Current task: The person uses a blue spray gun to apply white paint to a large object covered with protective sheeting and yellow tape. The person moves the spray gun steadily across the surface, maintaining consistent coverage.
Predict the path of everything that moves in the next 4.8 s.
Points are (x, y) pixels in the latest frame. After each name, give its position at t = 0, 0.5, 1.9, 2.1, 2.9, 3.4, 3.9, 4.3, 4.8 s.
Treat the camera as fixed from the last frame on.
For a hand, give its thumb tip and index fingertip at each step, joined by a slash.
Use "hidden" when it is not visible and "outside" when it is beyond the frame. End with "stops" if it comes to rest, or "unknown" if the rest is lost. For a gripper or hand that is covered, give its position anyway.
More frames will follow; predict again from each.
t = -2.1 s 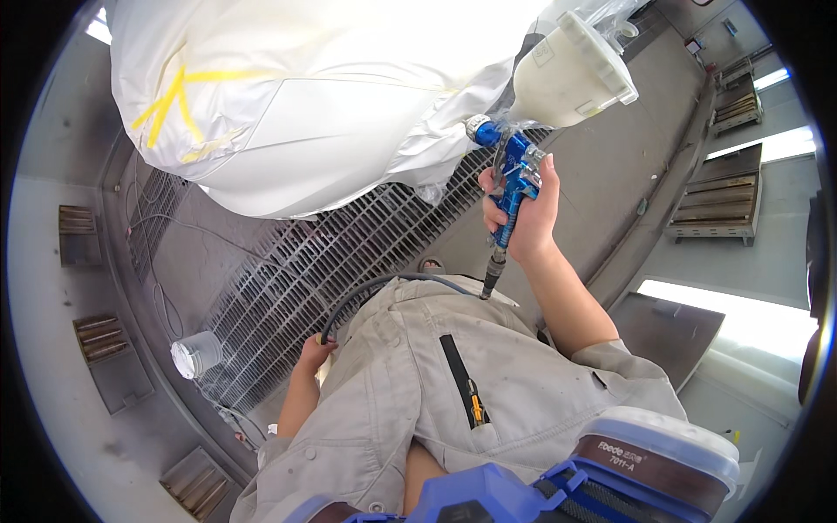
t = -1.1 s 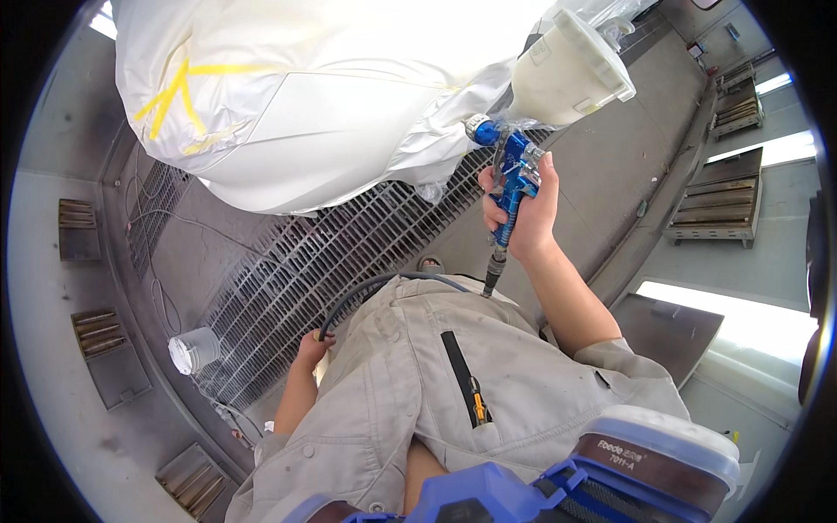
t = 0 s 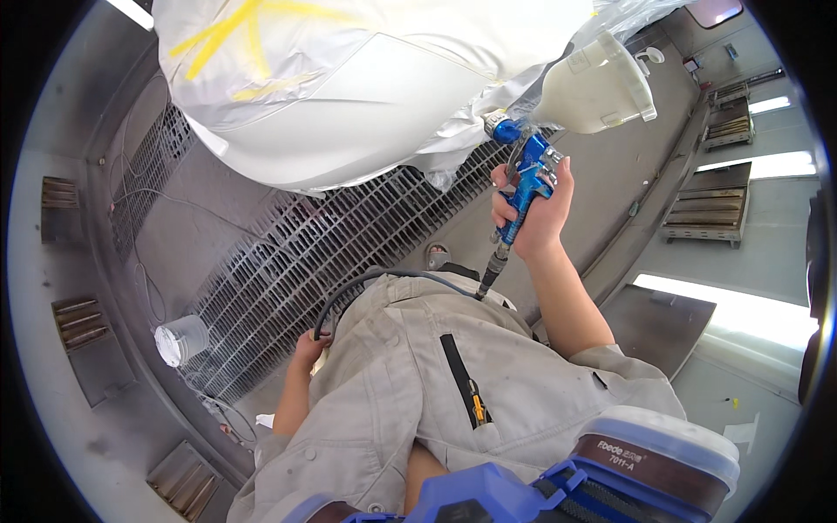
blue spray gun with white paint cup: (535, 150) (460, 168) (422, 146) (439, 142) (525, 89) (525, 91) (510, 99) (495, 103) (448, 117)
dark blue air hose: (379, 272) (341, 284) (362, 340) (384, 332) (520, 257) (542, 243) (536, 244) (529, 258) (490, 288)
pale yellow cloth: hidden hidden (394, 301) (397, 294) (466, 240) (487, 244) (490, 248) (480, 252) (455, 268)
left hand: (329, 338)/(326, 334) (306, 342)/(307, 337) (415, 264)/(433, 262) (420, 258)/(435, 253) (482, 209)/(483, 204) (499, 216)/(500, 208) (500, 219)/(500, 213) (492, 222)/(495, 216) (466, 242)/(469, 234)
right hand: (567, 156)/(507, 169) (499, 174)/(433, 193) (478, 142)/(400, 168) (494, 139)/(415, 163) (567, 94)/(497, 113) (567, 87)/(515, 134) (546, 94)/(495, 132) (530, 93)/(483, 133) (489, 105)/(438, 155)

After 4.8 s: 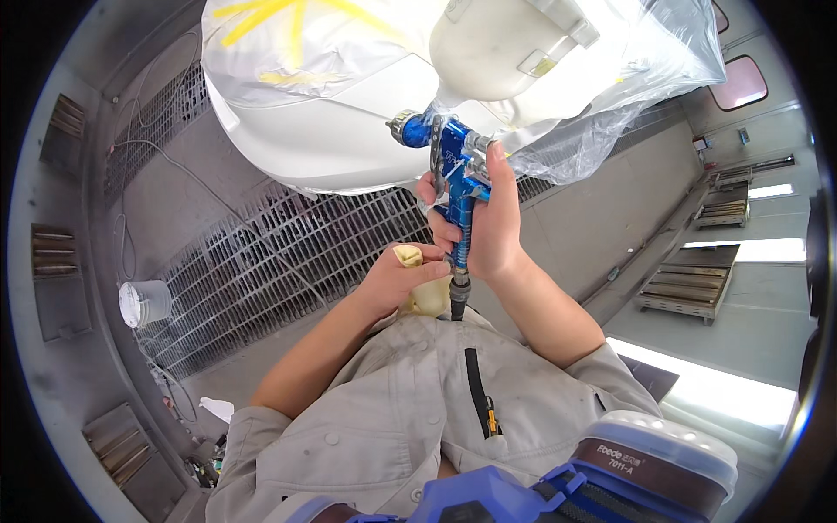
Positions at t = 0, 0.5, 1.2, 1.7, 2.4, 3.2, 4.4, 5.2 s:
blue spray gun with white paint cup: (454, 143) (442, 146) (481, 109) (424, 129) (519, 141) (560, 168) (568, 185) (549, 197)
dark blue air hose: (458, 314) (422, 329) (430, 330) (374, 329) (389, 306) (449, 310) (439, 290) (449, 304)
pale yellow cloth: (428, 292) (413, 298) (402, 309) (308, 340) (300, 339) (337, 371) (342, 371) (346, 357)
left hand: (443, 268)/(448, 262) (434, 270)/(442, 267) (407, 325)/(395, 314) (320, 343)/(313, 339) (318, 334)/(313, 331) (355, 362)/(347, 360) (357, 357)/(357, 361) (363, 344)/(361, 349)
right hand: (495, 139)/(436, 176) (491, 145)/(419, 175) (530, 97)/(458, 123) (462, 107)/(413, 164) (553, 138)/(490, 166) (588, 170)/(542, 191) (587, 190)/(548, 196) (573, 197)/(535, 212)

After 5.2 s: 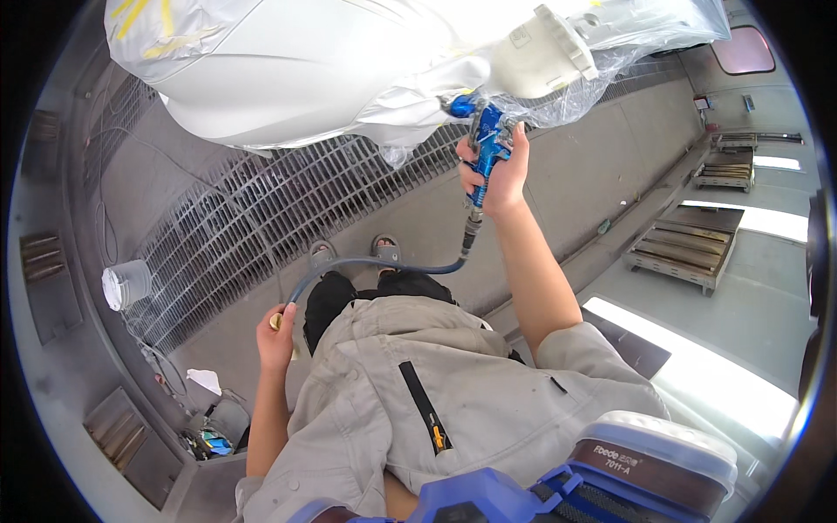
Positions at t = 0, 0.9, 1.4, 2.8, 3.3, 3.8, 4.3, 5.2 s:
blue spray gun with white paint cup: (490, 123) (463, 148) (429, 148) (383, 172) (380, 176) (372, 185) (334, 195) (324, 162)
dark blue air hose: (369, 260) (359, 271) (346, 272) (277, 270) (267, 269) (262, 274) (266, 296) (254, 306)
pale yellow cloth: (276, 322) (264, 324) (259, 338) (262, 373) (255, 373) (252, 380) (241, 392) (220, 353)
left hand: (292, 307)/(294, 312) (280, 309)/(279, 315) (274, 321)/(274, 327) (256, 339)/(263, 346) (245, 337)/(255, 344) (240, 345)/(251, 354) (235, 356)/(242, 361) (228, 342)/(234, 342)
right hand: (524, 122)/(473, 144) (496, 145)/(449, 170) (456, 144)/(415, 171) (407, 173)/(372, 185) (397, 180)/(364, 188) (385, 189)/(354, 197) (349, 203)/(323, 217) (357, 166)/(313, 195)

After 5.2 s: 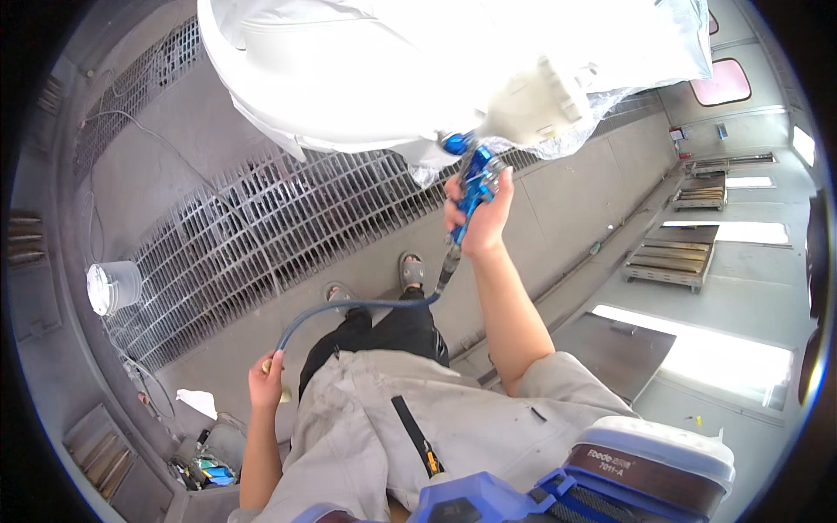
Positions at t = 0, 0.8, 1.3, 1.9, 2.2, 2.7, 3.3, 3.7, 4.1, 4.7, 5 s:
blue spray gun with white paint cup: (480, 160) (533, 129) (504, 99) (584, 88) (573, 124) (561, 152) (541, 153) (526, 110) (456, 34) (401, 128) (362, 173)
dark blue air hose: (351, 303) (380, 287) (380, 270) (425, 240) (452, 266) (473, 278) (467, 284) (523, 246) (353, 252) (295, 342) (269, 374)
pale yellow cloth: (267, 366) (283, 346) (278, 340) (317, 326) (328, 331) (348, 351) (350, 378) (335, 300) (356, 231) (305, 302) (278, 330)
left hand: (279, 353)/(282, 354) (297, 333)/(300, 334) (291, 323)/(294, 322) (335, 311)/(338, 314) (347, 317)/(342, 319) (366, 339)/(356, 336) (364, 367)/(354, 360) (353, 296)/(356, 281) (394, 170)/(414, 178) (344, 269)/(355, 264) (314, 294)/(327, 290)
right hand: (514, 168)/(460, 187) (562, 136)/(510, 153) (533, 100)/(474, 128) (609, 96)/(559, 102) (600, 132)/(557, 142) (582, 155)/(547, 165) (565, 153)/(525, 176) (559, 119)/(504, 140) (513, 44)/(426, 59) (460, 142)/(357, 163) (426, 193)/(323, 202)

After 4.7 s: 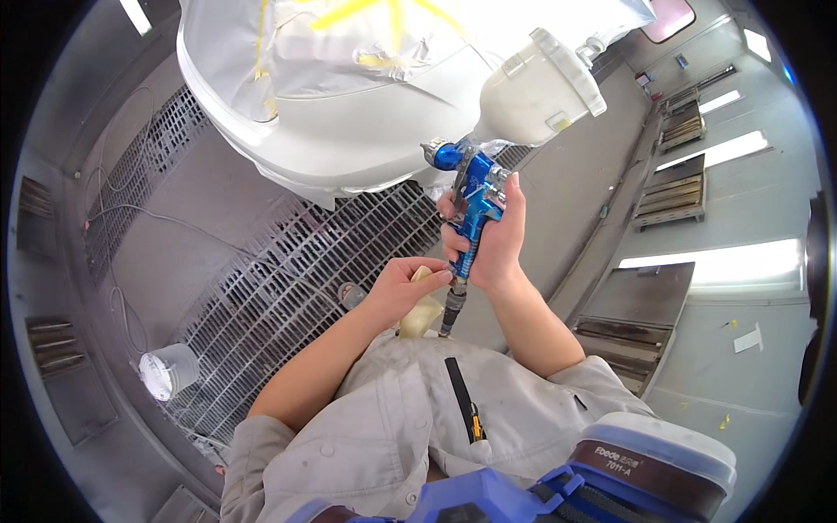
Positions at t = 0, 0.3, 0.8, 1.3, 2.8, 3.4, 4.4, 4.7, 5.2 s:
blue spray gun with white paint cup: (479, 171) (469, 206) (362, 171) (371, 137) (440, 210) (402, 237) (286, 236) (222, 199) (193, 122)
dark blue air hose: (445, 331) (431, 361) (319, 354) (295, 328) (318, 308) (317, 336) (249, 358) (180, 333) (138, 250)
pale yellow cloth: (421, 311) (405, 340) (330, 323) (231, 375) (268, 420) (267, 444) hidden hidden hidden
left hand: (448, 277)/(450, 272) (430, 301)/(434, 298) (352, 334)/(358, 316) (255, 354)/(250, 354) (251, 384)/(262, 405) (251, 409)/(261, 430) (233, 419)/(245, 434) (167, 382)/(174, 394) (124, 314)/(125, 330)
right hand: (517, 173)/(455, 199) (511, 208)/(444, 230) (401, 170)/(345, 192) (396, 127)/(357, 157) (456, 217)/(419, 230) (423, 237)/(391, 254) (296, 236)/(278, 246) (232, 195)/(220, 219) (200, 114)/(190, 138)

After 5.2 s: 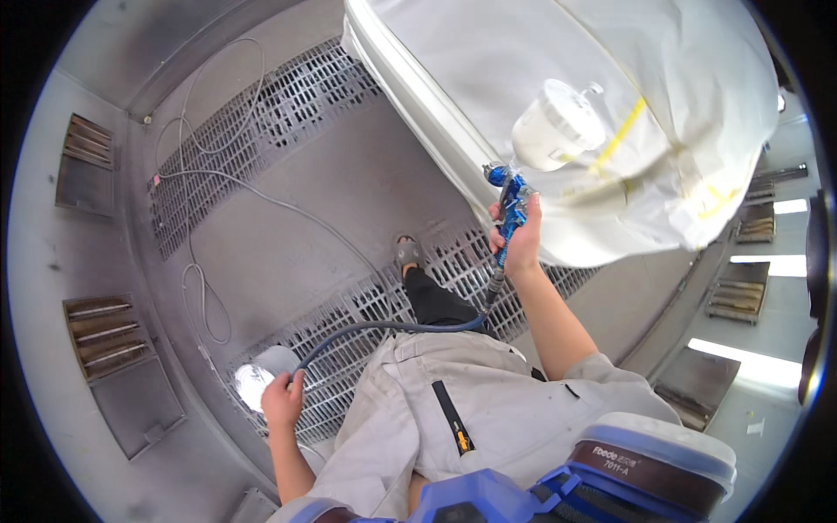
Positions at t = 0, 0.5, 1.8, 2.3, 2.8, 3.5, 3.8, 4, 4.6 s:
blue spray gun with white paint cup: (515, 191) (431, 73) outside outside outside outside outside outside outside
dark blue air hose: (379, 324) (340, 222) (240, 44) (247, 23) outside outside outside (251, 2) outside
left hand: (300, 374)/(293, 387) (290, 326)/(289, 342) (192, 116)/(186, 121) (208, 76)/(202, 82) (246, 32)/(243, 31) (245, 28)/(242, 27) (245, 28)/(239, 34) (248, 32)/(248, 35) outside
right hand: (538, 193)/(500, 205) (449, 68)/(422, 91) outside outside outside outside outside outside outside

